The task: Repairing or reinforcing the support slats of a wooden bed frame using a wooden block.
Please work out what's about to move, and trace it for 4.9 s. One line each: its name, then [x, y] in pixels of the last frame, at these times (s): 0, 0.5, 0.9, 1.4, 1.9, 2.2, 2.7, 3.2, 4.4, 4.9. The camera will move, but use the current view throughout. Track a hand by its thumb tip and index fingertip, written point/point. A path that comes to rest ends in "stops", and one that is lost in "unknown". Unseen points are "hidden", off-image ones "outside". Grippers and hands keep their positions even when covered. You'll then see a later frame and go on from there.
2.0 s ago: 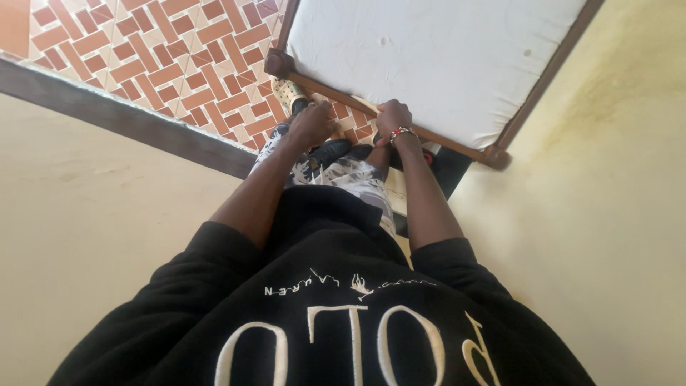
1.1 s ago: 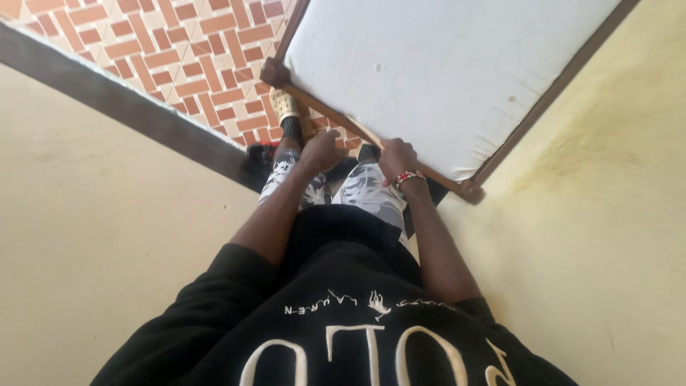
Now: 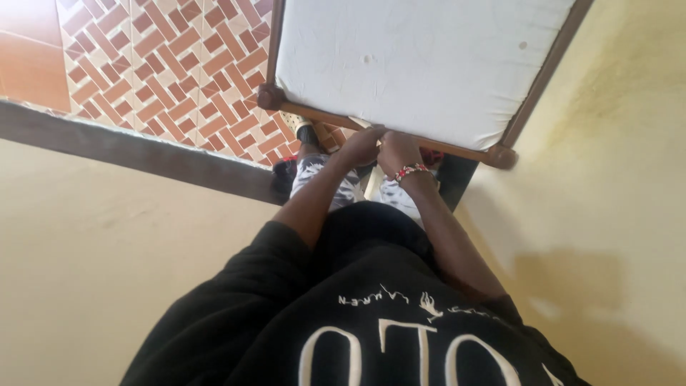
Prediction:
flat wooden spatula: [376, 139] [371, 149] [366, 145] [370, 143] [374, 142] [378, 143] [378, 148] [386, 164] [415, 177] [425, 187]
left hand: [383, 145]/[389, 131] [382, 152]/[380, 148] [377, 150]/[378, 144] [379, 148]/[377, 143] [382, 149]/[381, 146] [384, 148]/[387, 145] [382, 156]/[384, 142] [381, 174]/[384, 157] [423, 190]/[416, 172] [429, 192]/[421, 183]
right hand: [383, 146]/[382, 150] [374, 156]/[380, 157] [371, 161]/[375, 155] [374, 155]/[378, 152] [379, 158]/[380, 151] [383, 165]/[385, 156] [387, 169]/[385, 153] [396, 197]/[396, 177] [421, 198]/[414, 183] [429, 212]/[421, 199]

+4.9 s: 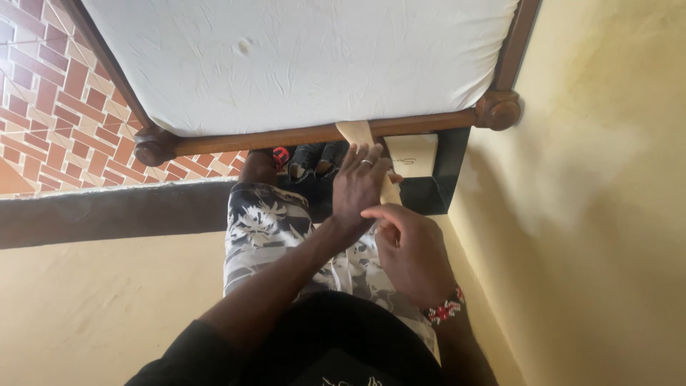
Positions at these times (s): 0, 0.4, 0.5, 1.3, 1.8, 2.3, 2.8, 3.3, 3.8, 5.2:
flat wooden spatula: [383, 180] [392, 181] [414, 186] [408, 154] [331, 117] [250, 92] [200, 85] [159, 69] [126, 34] [115, 32]
left hand: [400, 176]/[387, 165] [402, 172]/[396, 153] [430, 185]/[424, 164] [416, 157]/[418, 148] [363, 130]/[362, 123] [300, 100]/[297, 98] [253, 90]/[252, 88] [213, 71]/[212, 71] [160, 45]/[151, 34] [152, 27]/[143, 32]
right hand: [382, 228]/[368, 212] [380, 223]/[373, 200] [403, 245]/[397, 217] [385, 191]/[379, 171] [298, 166]/[290, 147] [211, 132]/[201, 117] [152, 120]/[143, 110] [109, 96]/[100, 93] [149, 144]/[128, 57] [110, 133]/[99, 41]

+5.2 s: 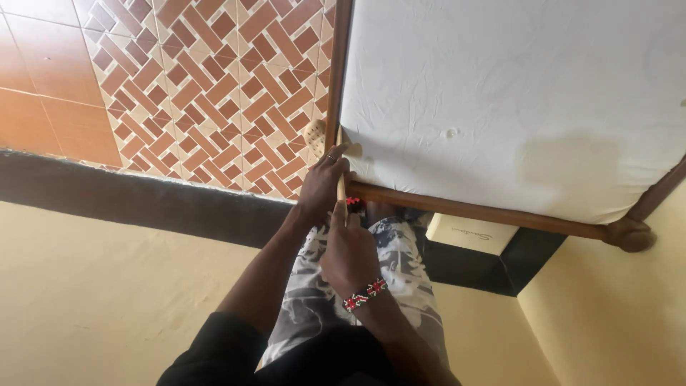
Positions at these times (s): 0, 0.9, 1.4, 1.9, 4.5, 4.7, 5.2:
flat wooden spatula: [341, 182] [352, 53] [353, 31] [352, 5] hidden hidden outside
left hand: [350, 175]/[343, 175] [368, 68]/[362, 72] [362, 37]/[362, 41] [364, 17]/[361, 28] outside outside outside
right hand: [331, 245]/[347, 198] outside outside outside outside outside outside

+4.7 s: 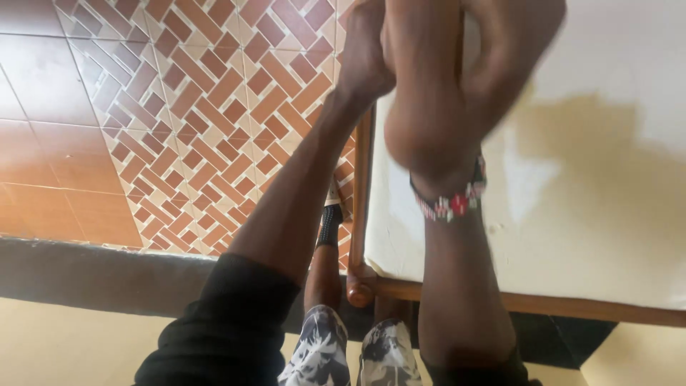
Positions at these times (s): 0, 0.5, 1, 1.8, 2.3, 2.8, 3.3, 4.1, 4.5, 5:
flat wooden spatula: hidden [339, 9] [376, 48] [372, 76] [377, 101] [373, 143] [374, 158] [369, 153] [370, 152] [378, 142]
left hand: [425, 40]/[417, 23] [416, 27]/[404, 21] outside/[390, 1] [403, 46]/[378, 51] [397, 88]/[383, 82] [394, 127]/[380, 123] [393, 146]/[380, 140] [389, 146]/[384, 140] [394, 158]/[388, 148] [393, 165]/[382, 153]
right hand: outside/[424, 8] [268, 146]/[292, 133] [341, 159]/[371, 172] [373, 155]/[368, 185] [392, 160]/[384, 188] [380, 221]/[374, 234] [377, 198]/[369, 228] [376, 113]/[389, 171] [369, 88]/[381, 156] [377, 16]/[403, 88]

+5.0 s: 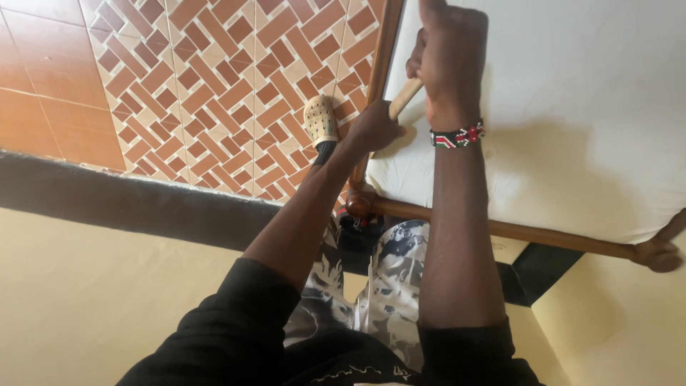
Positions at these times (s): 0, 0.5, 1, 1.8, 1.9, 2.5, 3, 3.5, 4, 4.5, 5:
flat wooden spatula: [400, 104] [403, 107] [398, 118] [429, 154] [420, 164] [443, 80] [450, 9] outside [438, 26] [439, 18] [436, 52]
left hand: [404, 133]/[395, 122] [404, 137]/[391, 125] [400, 148]/[391, 138] [421, 149]/[421, 145] [416, 149]/[415, 147] [431, 112]/[435, 107] [435, 47]/[450, 8] [446, 17]/outside [414, 70]/[431, 59] [421, 48]/[426, 32] [431, 108]/[421, 98]
right hand: outside/[437, 48] outside/[454, 42] [431, 5]/[443, 54] [428, 207]/[442, 182] [422, 206]/[434, 182] [443, 153]/[454, 122] [442, 86]/[461, 46] [439, 87]/[458, 47] [426, 104]/[444, 67] [434, 79]/[450, 59] [440, 132]/[449, 97]

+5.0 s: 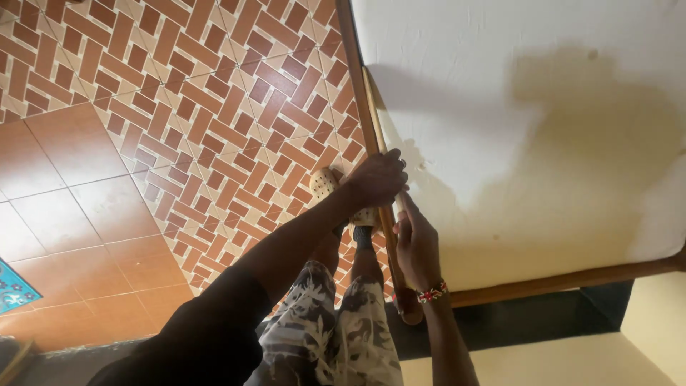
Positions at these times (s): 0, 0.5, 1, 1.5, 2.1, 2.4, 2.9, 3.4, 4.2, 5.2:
flat wooden spatula: [386, 152] [395, 97] [401, 88] [397, 122] [407, 145] [405, 173] [406, 124] [393, 79] [395, 80] [376, 90]
left hand: [403, 191]/[392, 185] [397, 136]/[401, 132] [399, 113]/[401, 110] [408, 151]/[402, 149] [406, 166]/[403, 166] [417, 206]/[412, 202] [427, 148]/[417, 148] [403, 107]/[399, 105] [395, 97]/[402, 85] [388, 115]/[385, 114]
right hand: [406, 218]/[404, 187] [412, 157]/[410, 134] [414, 134]/[410, 104] [406, 175]/[409, 146] [416, 188]/[414, 157] [426, 233]/[425, 206] [422, 189]/[423, 156] [404, 137]/[403, 102] [410, 118]/[409, 91] [391, 140]/[392, 112]

